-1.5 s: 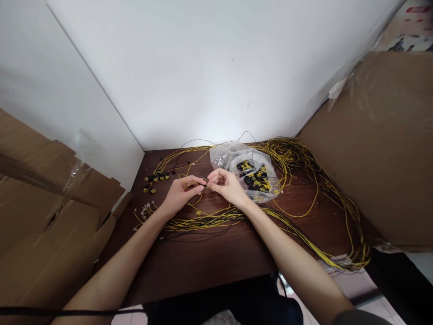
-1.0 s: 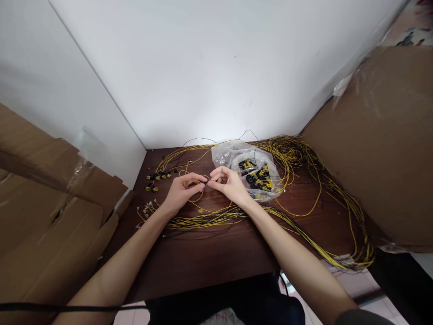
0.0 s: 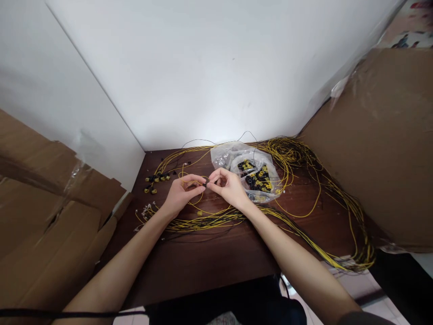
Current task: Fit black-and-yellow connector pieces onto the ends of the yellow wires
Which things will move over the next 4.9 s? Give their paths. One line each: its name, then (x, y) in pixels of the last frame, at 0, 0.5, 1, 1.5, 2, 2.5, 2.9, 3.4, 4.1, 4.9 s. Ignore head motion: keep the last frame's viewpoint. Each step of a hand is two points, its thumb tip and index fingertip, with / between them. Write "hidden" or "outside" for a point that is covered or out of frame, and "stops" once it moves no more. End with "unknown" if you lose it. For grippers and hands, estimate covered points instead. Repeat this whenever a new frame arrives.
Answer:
thin yellow wire: (203, 193) (204, 194) (205, 194) (205, 193) (206, 192) (208, 183) (207, 183) (207, 184) (209, 181) (212, 175)
right hand: (208, 185)/(210, 180) (208, 186)/(211, 179) (206, 187)/(212, 181) (208, 182)/(209, 185) (208, 186)/(209, 180) (212, 182)/(211, 179) (210, 184)/(209, 180) (207, 185)/(208, 182) (209, 181)/(210, 176) (217, 172)/(216, 169)

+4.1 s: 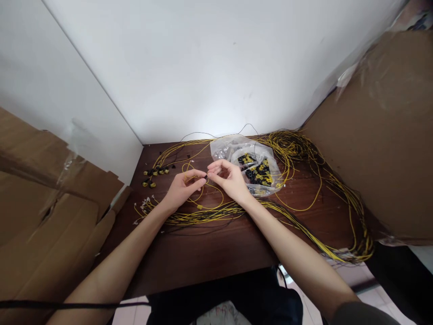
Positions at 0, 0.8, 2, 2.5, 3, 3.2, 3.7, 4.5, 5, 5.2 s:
right hand: (208, 175)/(209, 170) (216, 166)/(215, 162) (217, 165)/(216, 164) (211, 176)/(207, 175) (212, 174)/(209, 173) (212, 172)/(210, 171) (209, 176)/(206, 176) (209, 175)/(207, 176) (208, 178)/(204, 178) (210, 173)/(207, 175)

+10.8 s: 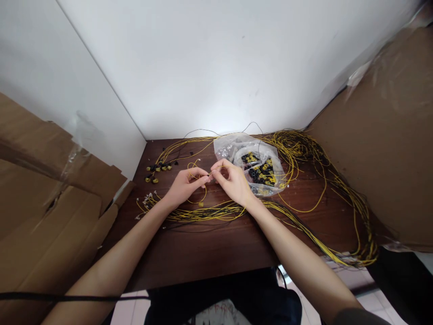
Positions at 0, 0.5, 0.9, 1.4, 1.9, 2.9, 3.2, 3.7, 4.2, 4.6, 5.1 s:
left hand: (210, 178)/(211, 180) (210, 178)/(211, 180) (210, 178)/(212, 181) (210, 176)/(211, 179) (189, 158)/(198, 162) (209, 178)/(209, 174) (209, 177)/(209, 174) stops
right hand: (214, 172)/(211, 171) (215, 172)/(212, 174) (213, 174)/(210, 176) (212, 174)/(209, 175) (234, 151)/(235, 158) (211, 170)/(211, 171) (213, 168)/(212, 168) (214, 166)/(215, 167) (217, 164)/(216, 165) (210, 173)/(209, 173) (211, 173)/(209, 174)

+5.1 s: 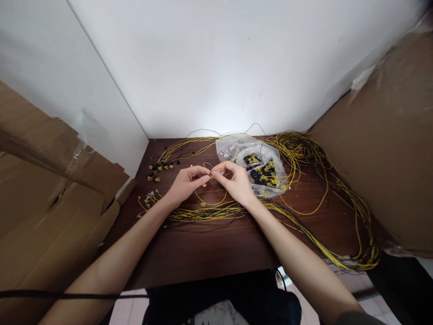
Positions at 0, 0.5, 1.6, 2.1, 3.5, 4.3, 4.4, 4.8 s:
right hand: (213, 173)/(211, 174) (218, 168)/(216, 168) (213, 174)/(211, 176) (218, 168)/(217, 168) (218, 169)/(216, 169) (220, 167)/(218, 168) (220, 166)/(219, 167) (216, 173)/(213, 173)

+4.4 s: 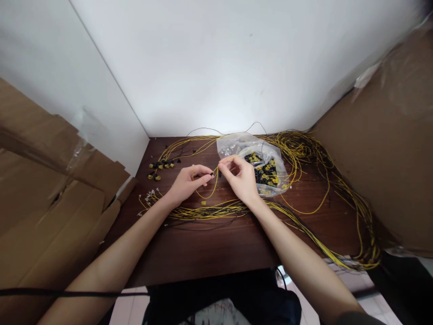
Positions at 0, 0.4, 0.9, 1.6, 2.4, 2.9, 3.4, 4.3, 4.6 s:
right hand: (221, 165)/(220, 166) (216, 172)/(214, 172) (218, 170)/(215, 170) (215, 174)/(212, 174) (216, 173)/(213, 174) (220, 168)/(216, 170) (216, 174)/(212, 175) (216, 173)/(212, 175) (219, 168)/(216, 170)

